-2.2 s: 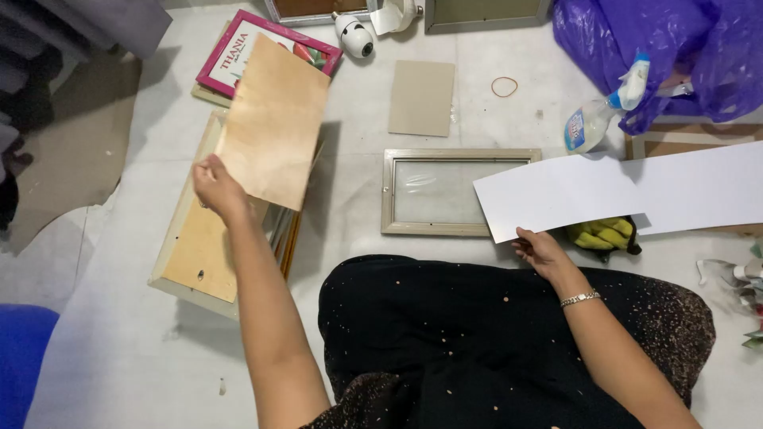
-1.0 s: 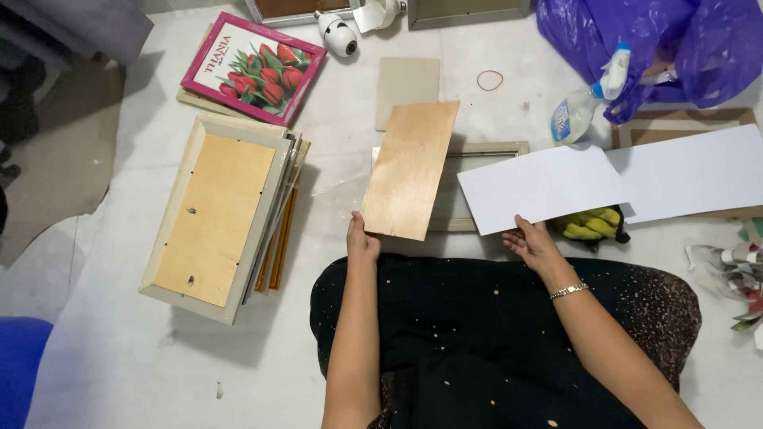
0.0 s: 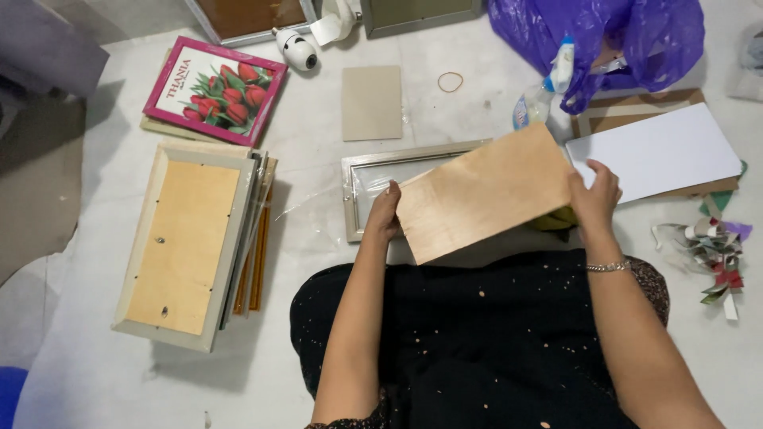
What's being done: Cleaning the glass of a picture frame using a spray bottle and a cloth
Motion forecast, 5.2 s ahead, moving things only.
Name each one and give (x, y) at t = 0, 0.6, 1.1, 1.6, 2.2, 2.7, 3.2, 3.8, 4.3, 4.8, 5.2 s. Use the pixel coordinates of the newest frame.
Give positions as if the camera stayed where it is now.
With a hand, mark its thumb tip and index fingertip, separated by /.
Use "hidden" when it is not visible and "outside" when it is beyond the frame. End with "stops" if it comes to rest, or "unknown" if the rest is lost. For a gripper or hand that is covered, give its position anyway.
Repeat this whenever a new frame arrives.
thin plywood backing board: (486, 194) (492, 183) (497, 170) (494, 193) (485, 224) (482, 224) (461, 211) (514, 167) (529, 161) (455, 163) (470, 200)
photo print with white back: hidden hidden hidden hidden (489, 265) (496, 266) (505, 255) (506, 217) (548, 222) (485, 221) (499, 237)
left hand: (390, 176)/(407, 185) (426, 203)/(423, 210) (414, 206)/(416, 198) (400, 226)/(409, 225) (406, 245)/(399, 230) (407, 232)/(397, 219) (382, 220)/(355, 196) (295, 235)/(296, 228) (365, 222)/(364, 214) (362, 225)/(360, 212) (372, 221)/(372, 213)
right hand: (570, 175)/(586, 165) (577, 159)/(572, 159) (584, 145)/(580, 141) (590, 175)/(582, 175) (568, 208)/(569, 215) (552, 215)/(558, 216) (533, 209)/(540, 186) (584, 191)/(590, 174) (600, 183)/(613, 161) (539, 164)/(542, 139) (529, 192)/(537, 180)

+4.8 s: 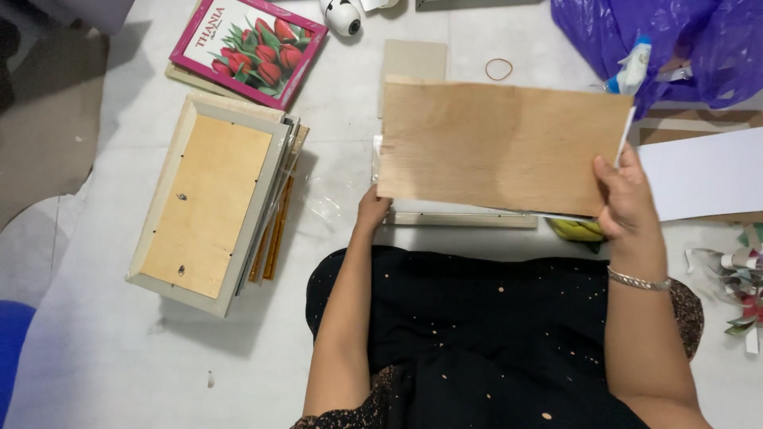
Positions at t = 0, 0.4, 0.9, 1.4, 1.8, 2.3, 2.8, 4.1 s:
thin plywood backing board: (503, 148) (502, 189) (478, 151) (490, 181) (469, 181) (462, 180) (460, 181) (455, 181)
photo print with white back: (525, 213) (527, 230) (510, 207) (492, 227) (474, 220) (464, 216) stops
left hand: (387, 200)/(386, 186) (397, 197)/(397, 189) (367, 178)/(399, 185) (395, 187)/(409, 192) (399, 197)/(389, 182) (395, 214)/(385, 190) (408, 226)/(391, 187) (398, 220)/(390, 184)
right hand: (598, 160)/(604, 134) (568, 188)/(579, 177) (561, 148)/(567, 121) (564, 175)/(566, 160) (533, 180)/(541, 169) (522, 181)/(536, 168) (521, 190)/(536, 173) (526, 192)/(524, 182)

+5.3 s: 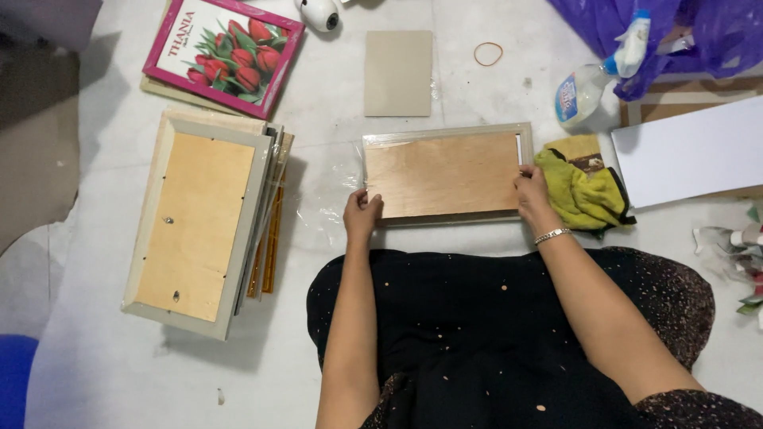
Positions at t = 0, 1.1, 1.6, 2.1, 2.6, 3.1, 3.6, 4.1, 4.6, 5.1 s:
photo print with white back: (519, 150) (510, 167) (436, 172) (368, 177) stops
left hand: (382, 198)/(367, 191) (362, 195)/(357, 188) (380, 196)/(376, 189) (370, 202)/(359, 183) (376, 204)/(378, 188) (375, 201)/(373, 192) (370, 189)/(368, 184) (370, 184)/(362, 178) (371, 186)/(358, 180) (367, 185)/(360, 165)
right hand: (513, 180)/(520, 166) (520, 181)/(518, 172) (517, 184)/(521, 176) (532, 182)/(533, 173) stops

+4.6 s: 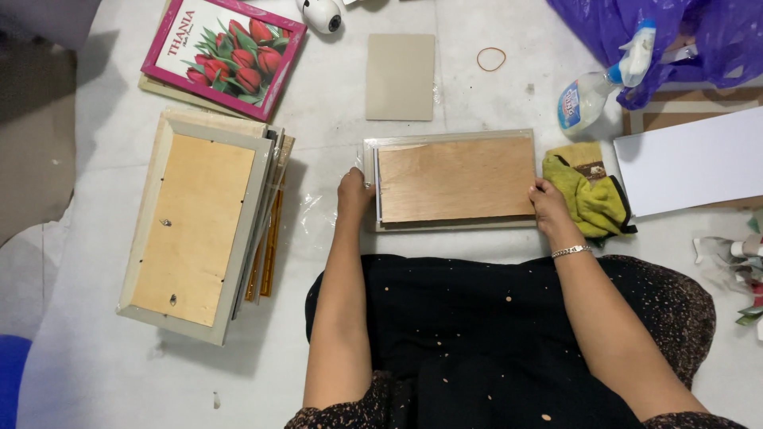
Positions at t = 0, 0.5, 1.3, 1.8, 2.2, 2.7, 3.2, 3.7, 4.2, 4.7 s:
thin plywood backing board: (457, 180) (459, 178) (460, 178) (457, 179) (457, 177) (451, 180) (449, 178) (460, 173) (455, 175) (472, 171)
photo print with white back: (377, 184) (377, 184) (377, 184) (377, 184) (377, 184) (379, 185) (381, 186) (383, 188) (377, 186) (457, 220)
clear plastic film: (325, 203) (326, 206) (320, 220) (321, 221) (321, 221) (321, 221) (321, 221) (335, 201) (347, 190) (373, 185)
left hand: (375, 188)/(362, 182) (371, 188)/(365, 167) (375, 194)/(372, 185) (379, 197)/(371, 163) (376, 216)/(376, 168) (369, 205)/(362, 189) (403, 222)/(388, 197) (329, 212)/(293, 228) (329, 191)/(321, 195) (342, 172)/(353, 165)
right hand: (533, 186)/(534, 176) (536, 185)/(537, 177) (537, 184)/(537, 176) (533, 186)/(534, 177) (534, 184)/(534, 176) (526, 183)/(528, 176) (519, 193)/(525, 176) (542, 174)/(538, 170) (535, 176)/(530, 172) (555, 175)/(551, 171)

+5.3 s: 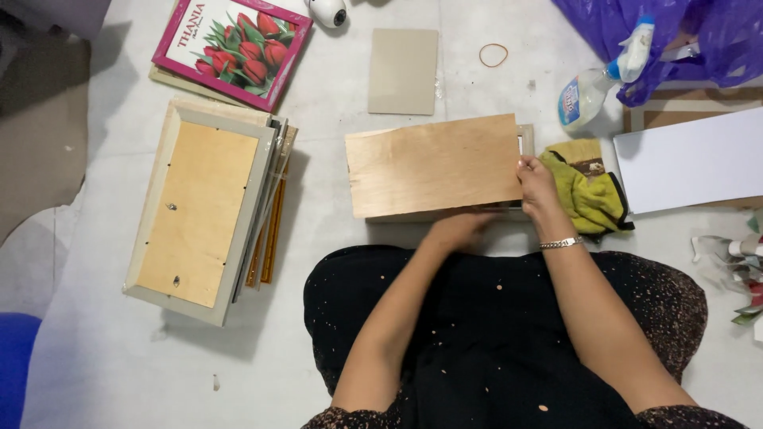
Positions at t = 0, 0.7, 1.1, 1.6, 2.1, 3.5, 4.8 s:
thin plywood backing board: (434, 166) (440, 166) (430, 175) (445, 188) (452, 175) (449, 172) (448, 169)
photo print with white back: (520, 147) (514, 147) (511, 147) (463, 138) (463, 138) hidden hidden
left hand: (482, 239)/(498, 217) (366, 190)/(363, 188) (356, 195)/(358, 193) (368, 196)/(374, 195) (377, 190)/(379, 188) (408, 214)/(379, 185) (419, 228)/(418, 229)
right hand: (524, 160)/(520, 157) (523, 166)/(520, 161) (508, 175)/(504, 159) (520, 168)/(521, 156) (528, 178)/(533, 160) (503, 188)/(521, 161) (495, 206)/(507, 174)

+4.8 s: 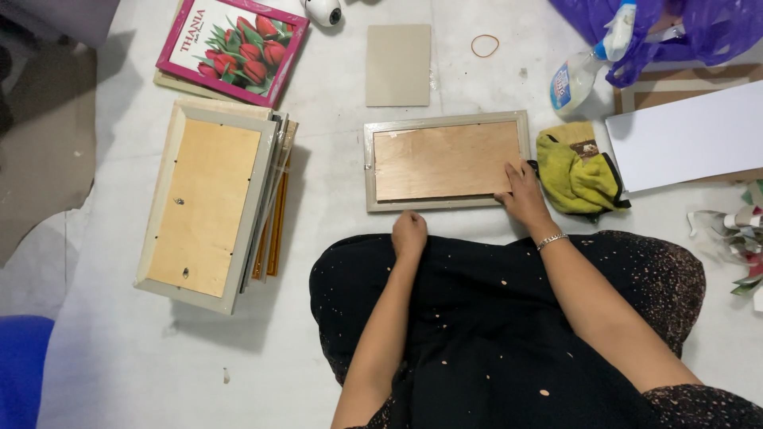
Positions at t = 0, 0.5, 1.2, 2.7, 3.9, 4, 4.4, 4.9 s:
left hand: (420, 220)/(419, 222) (415, 199)/(421, 219) (424, 196)/(419, 211) (450, 212)/(455, 192) (455, 219)/(452, 196) (452, 216)/(451, 199) (377, 195)/(359, 186) (386, 201)/(370, 179)
right hand: (494, 196)/(505, 164) (495, 194)/(505, 162) (493, 194)/(505, 163) (492, 193)/(489, 205) (504, 193)/(503, 204) (512, 188)/(517, 188) (498, 189)/(523, 168) (505, 190)/(511, 168)

